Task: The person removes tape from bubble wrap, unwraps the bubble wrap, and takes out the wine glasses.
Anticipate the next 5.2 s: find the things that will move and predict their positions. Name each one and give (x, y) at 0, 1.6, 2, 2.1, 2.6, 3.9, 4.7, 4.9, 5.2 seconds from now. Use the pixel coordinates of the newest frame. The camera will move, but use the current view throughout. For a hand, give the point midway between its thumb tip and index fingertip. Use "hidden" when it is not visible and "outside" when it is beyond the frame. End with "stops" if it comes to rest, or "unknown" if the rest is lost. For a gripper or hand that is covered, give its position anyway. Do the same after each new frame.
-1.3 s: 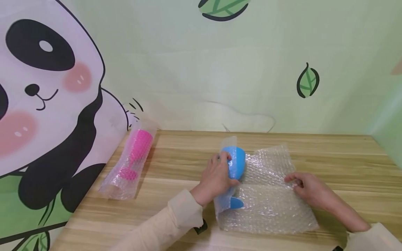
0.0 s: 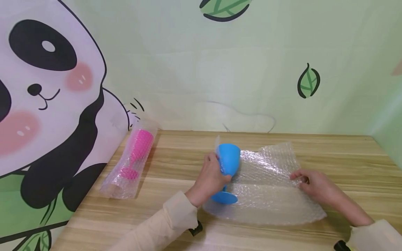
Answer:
blue plastic wine glass: (228, 169) (227, 169) (227, 168) (227, 168) (222, 168) (216, 168) (211, 168) stops
clear bubble wrap sheet: (261, 184) (258, 183) (257, 183) (258, 184) (256, 183) (252, 183) (249, 183) stops
left hand: (220, 164) (220, 164) (223, 162) (224, 162) (224, 163) (217, 161) (210, 157) (209, 156) (206, 154)
right hand: (285, 177) (272, 184) (270, 182) stops

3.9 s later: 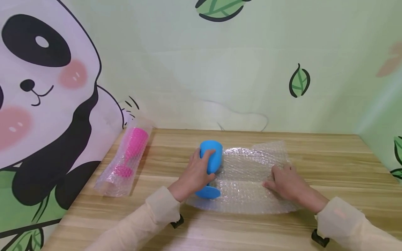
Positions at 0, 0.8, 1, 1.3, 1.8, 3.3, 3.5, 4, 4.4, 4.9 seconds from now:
blue plastic wine glass: (210, 165) (205, 166) (205, 165) (202, 165) (200, 165) (200, 166) (199, 167) (200, 170) stops
left hand: (211, 159) (205, 154) (203, 154) (201, 151) (202, 150) (197, 155) (197, 155) (197, 158) (195, 160) (198, 162)

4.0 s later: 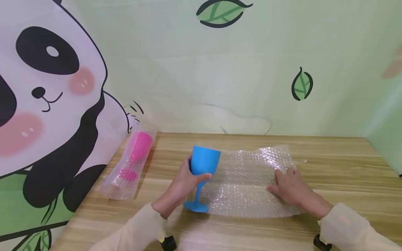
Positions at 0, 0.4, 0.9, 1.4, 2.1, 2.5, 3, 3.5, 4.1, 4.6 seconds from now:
blue plastic wine glass: (202, 174) (201, 175) (203, 176) (203, 181) (194, 172) (188, 166) (183, 156) (178, 146) (176, 134) (179, 129)
left hand: (199, 161) (197, 163) (201, 166) (200, 171) (193, 162) (186, 156) (183, 148) (178, 140) (176, 131) (178, 126)

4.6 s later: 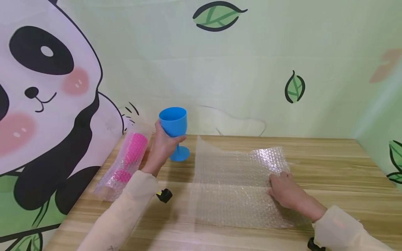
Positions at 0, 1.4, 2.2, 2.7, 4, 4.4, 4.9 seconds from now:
left hand: (174, 127) (174, 125) (173, 125) (174, 126) (168, 134) (158, 132) (149, 127)

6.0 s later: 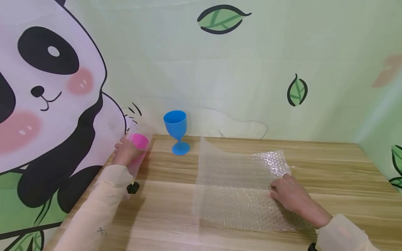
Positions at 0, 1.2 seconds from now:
pink wine glass in bubble wrap: (132, 162) (132, 170)

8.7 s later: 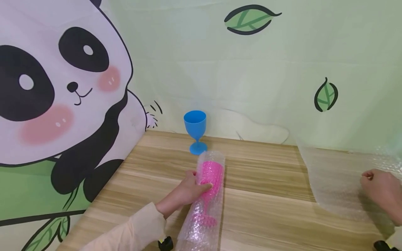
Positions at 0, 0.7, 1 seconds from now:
pink wine glass in bubble wrap: (207, 197) (212, 195) (215, 196)
right hand: (353, 172) (307, 172) (297, 173)

